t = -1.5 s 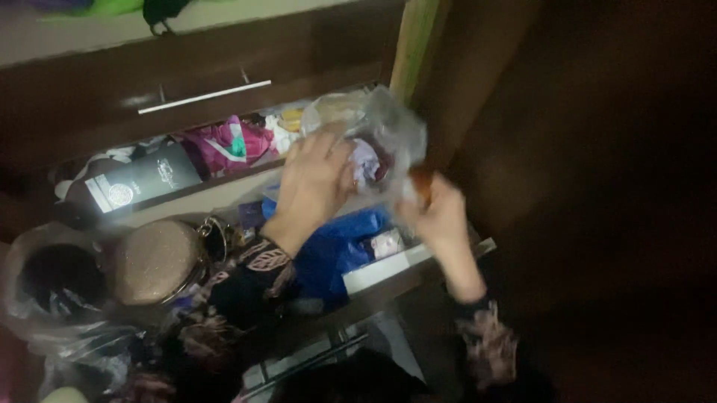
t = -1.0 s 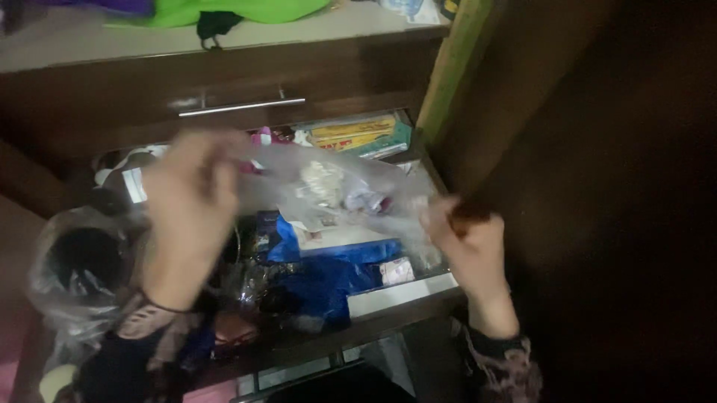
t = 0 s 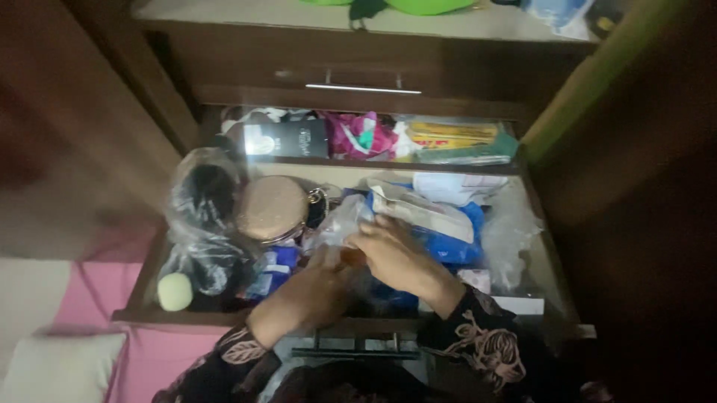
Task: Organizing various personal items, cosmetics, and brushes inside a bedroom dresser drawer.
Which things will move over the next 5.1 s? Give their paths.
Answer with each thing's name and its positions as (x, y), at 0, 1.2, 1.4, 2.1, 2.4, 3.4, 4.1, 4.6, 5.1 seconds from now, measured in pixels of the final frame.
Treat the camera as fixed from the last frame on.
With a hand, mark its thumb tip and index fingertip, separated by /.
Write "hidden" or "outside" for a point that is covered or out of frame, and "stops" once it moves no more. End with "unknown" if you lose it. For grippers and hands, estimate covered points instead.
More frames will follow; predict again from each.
clear plastic bag with pale accessories: (347, 241) (348, 262) (357, 262) (375, 276) stops
clear plastic bag with black items: (207, 224) (258, 235) (291, 257) (298, 270) (299, 270) (247, 269) stops
large makeup brush with orange bristles: (354, 257) (371, 246) (370, 233) (346, 250) (331, 261) (395, 164) (360, 141) (325, 146) (370, 162)
teal and white brush set box: (465, 151) (465, 151) (465, 151) (465, 151) (465, 151) (465, 151) (440, 124) (394, 131) (432, 146)
clear tray of teal makeup brushes: hidden hidden hidden hidden hidden hidden hidden (409, 132) (441, 145)
left hand: (345, 297)/(360, 270) (257, 247)/(238, 186) (280, 279)/(287, 230) (303, 294)/(307, 234) (301, 289)/(301, 221) (404, 176)/(403, 170) (380, 154)/(374, 136) (361, 144)/(349, 139) (398, 178)/(390, 159)
right hand: (369, 255)/(352, 242) (387, 248)/(353, 217) (382, 242)/(359, 221) (339, 274)/(304, 250) (336, 268)/(304, 241) (512, 174)/(514, 148) (508, 140)/(504, 139) (473, 151)/(480, 123) (472, 145)/(473, 144)

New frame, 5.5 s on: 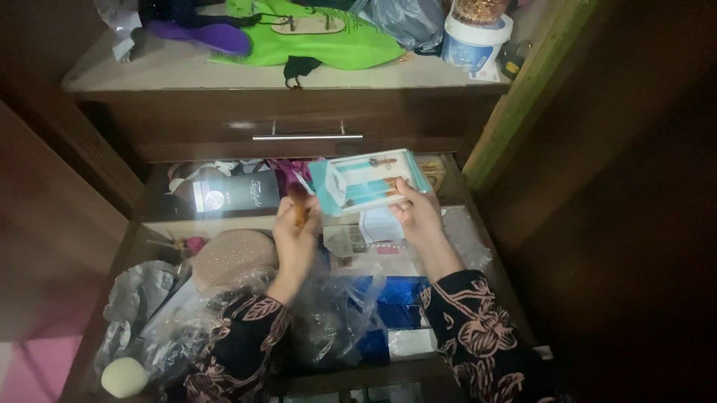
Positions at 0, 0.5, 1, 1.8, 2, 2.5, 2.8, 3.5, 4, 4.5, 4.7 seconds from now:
large makeup brush with orange bristles: (299, 210) (284, 207) (291, 209) (283, 206) (281, 204) (279, 203) (277, 205) (275, 203) (264, 210) (265, 200) (290, 173)
teal and white brush set box: (367, 182) (359, 185) (362, 183) (350, 194) (346, 201) (344, 196) (343, 199) (344, 208) (329, 210) (331, 216) (328, 217)
clear tray of teal makeup brushes: (370, 182) (362, 185) (364, 185) (350, 196) (349, 202) (347, 197) (347, 200) (349, 208) (365, 204) (393, 198) (393, 198)
left hand: (320, 212)/(316, 213) (310, 208)/(308, 198) (312, 206)/(314, 199) (303, 206)/(297, 202) (301, 205)/(295, 206) (303, 203)/(291, 208) (302, 203)/(292, 202) (300, 207)/(289, 210) (282, 211)/(274, 215) (279, 207)/(259, 205) (289, 180)/(285, 182)
right hand: (400, 180)/(401, 173) (389, 184)/(407, 157) (389, 183)/(400, 159) (393, 193)/(392, 170) (385, 211)/(383, 167) (395, 196)/(397, 186) (391, 200)/(387, 190) (387, 207)/(388, 204) (399, 204)/(399, 198) (416, 191)/(428, 182) (417, 192)/(425, 181)

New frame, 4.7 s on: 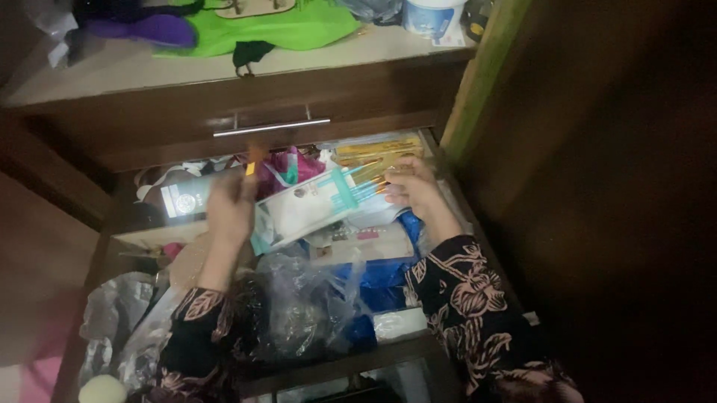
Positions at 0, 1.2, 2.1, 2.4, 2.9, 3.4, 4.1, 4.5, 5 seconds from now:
large makeup brush with orange bristles: (251, 168) (404, 135) (391, 116) (383, 163) (381, 156) (394, 128) (377, 122) (388, 157) (373, 173)
teal and white brush set box: (303, 209) (342, 192) (334, 194) (273, 200) (272, 203) (338, 193) (327, 197) (327, 203) (320, 210)
left hand: (250, 175)/(248, 178) (399, 154)/(391, 141) (393, 127)/(386, 122) (379, 176)/(381, 167) (378, 168)/(374, 161) (400, 142)/(393, 132) (385, 106)/(383, 118) (389, 166)/(385, 156) (360, 157)/(364, 149)
right hand: (389, 176)/(397, 163) (390, 173)/(397, 156) (398, 162)/(395, 157) (398, 162)/(398, 153) (397, 168)/(399, 150) (394, 171)/(395, 152) (394, 170)/(396, 155) (392, 172)/(389, 158) (393, 164)/(391, 158)

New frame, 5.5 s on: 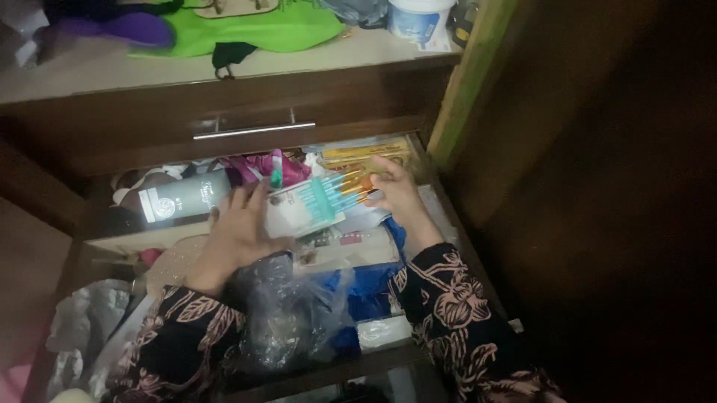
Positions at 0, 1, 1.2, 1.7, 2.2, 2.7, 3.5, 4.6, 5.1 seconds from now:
large makeup brush with orange bristles: (352, 188) (312, 175) (361, 152) hidden hidden hidden hidden hidden hidden
teal and white brush set box: (294, 209) (302, 179) (346, 157) (362, 168) (323, 176) stops
clear tray of teal makeup brushes: (342, 191) (306, 179) (350, 156) (364, 168) (357, 176) hidden hidden hidden hidden
dark wooden drawer with metal handle: (274, 308) (274, 308) (274, 308) (274, 308) (274, 308) (255, 300) (244, 264) (239, 268) (247, 306)
white folded paper with red squares: (363, 212) (363, 212) (363, 212) (363, 212) (363, 212) (363, 212) (363, 212) (347, 164) (359, 196)
left hand: (294, 255)/(267, 181) (301, 227)/(264, 172) (331, 179)/(312, 131) (329, 171)/(343, 152) outside/(64, 385) outside/(84, 380) (210, 333)/(179, 298) (218, 362)/(185, 344) outside/(196, 386)
right hand: (373, 178)/(374, 159) (346, 173)/(342, 159) (391, 165)/(394, 142) (397, 166)/(399, 153) (448, 345)/(422, 306) (391, 356)/(408, 277) (352, 247)/(358, 189) (324, 192)/(334, 161) (314, 196)/(329, 169)

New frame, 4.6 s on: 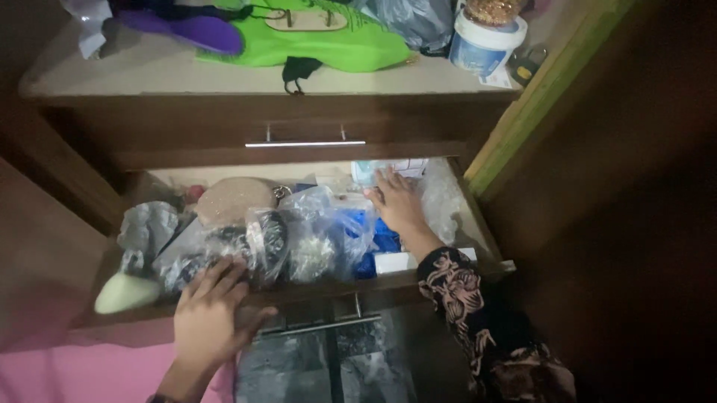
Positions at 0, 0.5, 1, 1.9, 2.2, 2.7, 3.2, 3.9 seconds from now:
dark wooden drawer with metal handle: (297, 237) (295, 272) (295, 249) (307, 206) stops
white folded paper with red squares: (388, 172) (391, 200) (384, 184) hidden hidden hidden hidden hidden
left hand: (271, 310)/(245, 292) (269, 355)/(245, 331) (261, 328)/(236, 302) (278, 225)/(258, 194) (279, 230)/(258, 187) (263, 221)/(257, 194) (263, 225)/(240, 193) (209, 215)/(173, 192)
right hand: (366, 192)/(378, 168) (357, 194)/(371, 175) (359, 197)/(362, 183) (354, 205)/(367, 179) (324, 221)/(323, 182) (309, 217)/(328, 202) (296, 230)/(292, 191) (316, 220)/(308, 186)

